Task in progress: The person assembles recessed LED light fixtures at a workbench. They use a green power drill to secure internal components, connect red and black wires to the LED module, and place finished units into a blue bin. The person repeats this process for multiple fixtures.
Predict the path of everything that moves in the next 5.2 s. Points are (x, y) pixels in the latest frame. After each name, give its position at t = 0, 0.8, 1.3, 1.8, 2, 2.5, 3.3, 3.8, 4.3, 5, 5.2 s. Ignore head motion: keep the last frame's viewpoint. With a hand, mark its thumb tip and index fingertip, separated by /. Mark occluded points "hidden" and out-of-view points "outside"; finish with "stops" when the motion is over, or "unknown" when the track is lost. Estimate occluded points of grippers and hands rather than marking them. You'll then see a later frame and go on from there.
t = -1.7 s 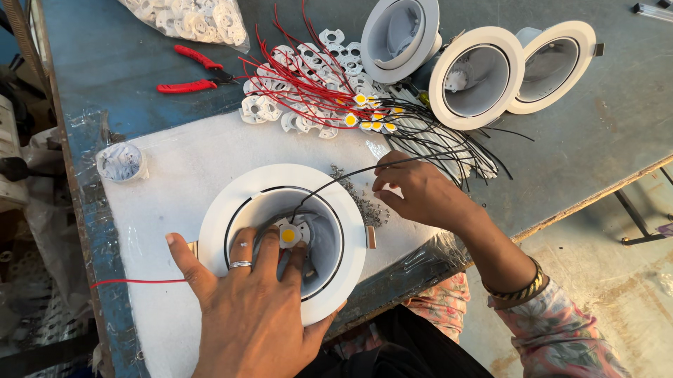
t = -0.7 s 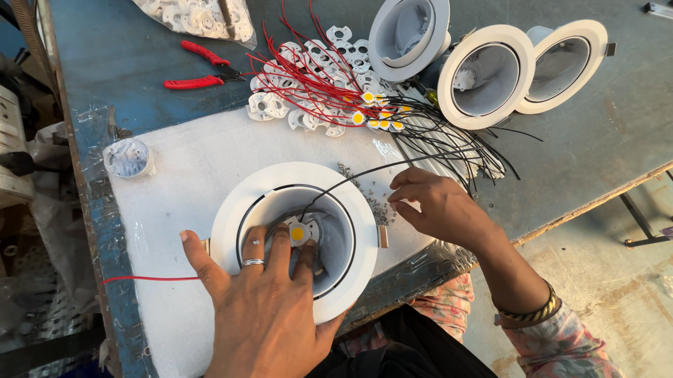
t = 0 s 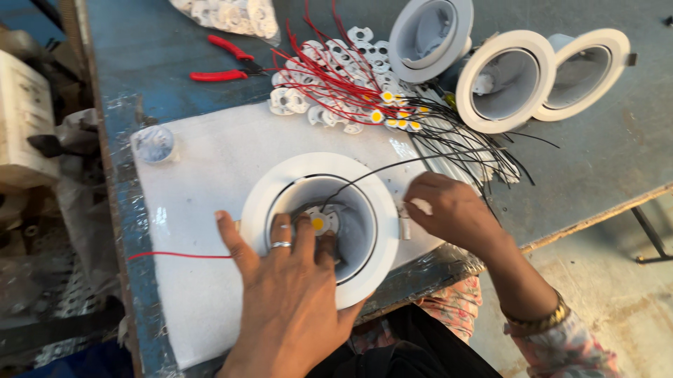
white recessed light fixture with LED and wires: (320, 230) (317, 236) (317, 235) (317, 235) (319, 241) (323, 247) (308, 241) (306, 242) (307, 239) (311, 234) (311, 231)
green power drill: hidden hidden hidden hidden hidden outside (467, 184) (450, 183) (451, 217) (556, 190) (558, 163)
left hand: (362, 293)/(320, 237) (363, 300)/(328, 260) (364, 302)/(327, 269) (365, 305)/(325, 270) (370, 303)/(324, 269) (371, 302)/(323, 264) (367, 302)/(320, 269) (368, 305)/(320, 265) (368, 297)/(325, 271) (356, 291)/(315, 232) (353, 288)/(312, 233)
right hand: (408, 209)/(411, 203) (330, 223)/(338, 217) (337, 224)/(345, 223) (359, 87)/(364, 65) outside outside (661, 230)/(474, 149) (620, 239)/(448, 146) (615, 290)/(434, 181) outside/(615, 132) (660, 169)/(583, 124)

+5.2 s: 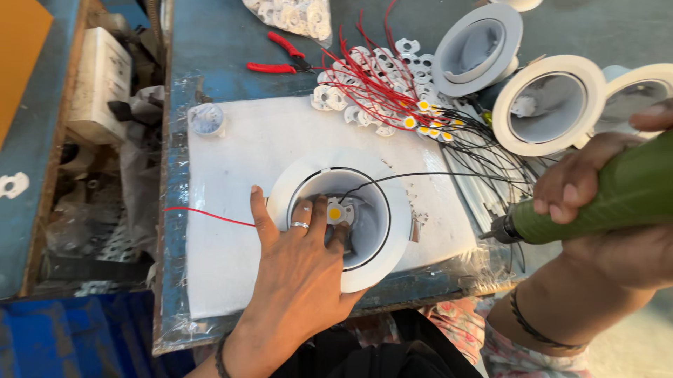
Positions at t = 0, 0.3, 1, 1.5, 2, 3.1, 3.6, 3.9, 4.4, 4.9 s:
white recessed light fixture with LED and wires: (339, 218) (337, 220) (354, 233) stops
green power drill: (594, 195) (592, 192) (672, 144) outside outside (545, 235) (512, 185) (515, 189) (500, 163) (493, 140)
small metal screw: hidden hidden hidden hidden hidden (349, 272) (336, 254) (340, 252) hidden hidden
left hand: (367, 283)/(338, 224) (370, 286)/(335, 228) (431, 302)/(416, 299) (413, 231)/(416, 227) (406, 229)/(406, 230) (347, 280)/(340, 274) (336, 265)/(327, 262) (340, 263)/(333, 261) (335, 240)/(336, 238) (334, 236)/(336, 230)
right hand: outside/(626, 161) outside/(605, 149) outside/(587, 115) outside/(599, 126) outside/(614, 122) outside outside outside/(626, 80) (625, 222)/(464, 137) (538, 213)/(418, 124)

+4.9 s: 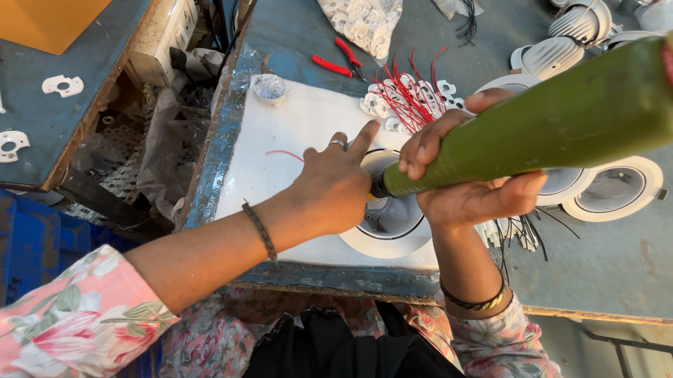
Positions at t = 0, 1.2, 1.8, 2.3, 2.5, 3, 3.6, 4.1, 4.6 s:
white recessed light fixture with LED and wires: (387, 195) (365, 201) (376, 213) (368, 209) (374, 205) (375, 179) (357, 161) (330, 146) (328, 138)
green power drill: (531, 128) (553, 109) hidden hidden hidden outside stops
left hand: (351, 202)/(352, 200) (344, 187)/(371, 141) (361, 210)/(371, 154) (357, 208)/(371, 156) (360, 203)/(369, 155) (345, 154)/(344, 122) (317, 146)/(314, 118) (287, 129)/(282, 111) (280, 130)/(279, 111)
right hand: (553, 181)/(473, 109) (565, 149)/(501, 108) (386, 233)/(390, 221) (475, 258)/(478, 248) (509, 290)/(508, 282) (442, 244)/(440, 242) (342, 217)/(343, 207) (352, 193)/(353, 192) (391, 185)/(383, 179)

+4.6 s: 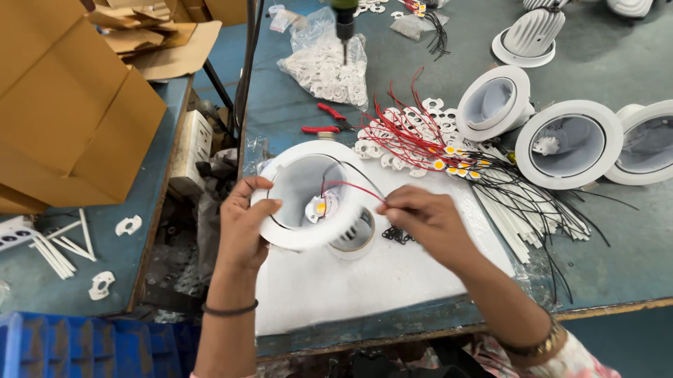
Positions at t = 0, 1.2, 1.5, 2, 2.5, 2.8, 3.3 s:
white recessed light fixture with LED and wires: (313, 195) (308, 193) (319, 196) (330, 199) (323, 198) (321, 196) (335, 214)
left hand: (280, 201)/(275, 185) (316, 220)/(306, 214) (330, 222)/(320, 218) (323, 222)/(315, 224) (304, 214)/(298, 218) (304, 215)/(297, 218) (320, 235)/(308, 237)
right hand: (389, 215)/(381, 211) (344, 240)/(349, 165) (352, 215)/(349, 189) (350, 212)/(357, 201) (431, 252)/(421, 254) (420, 271)/(417, 267) (375, 215)/(370, 210)

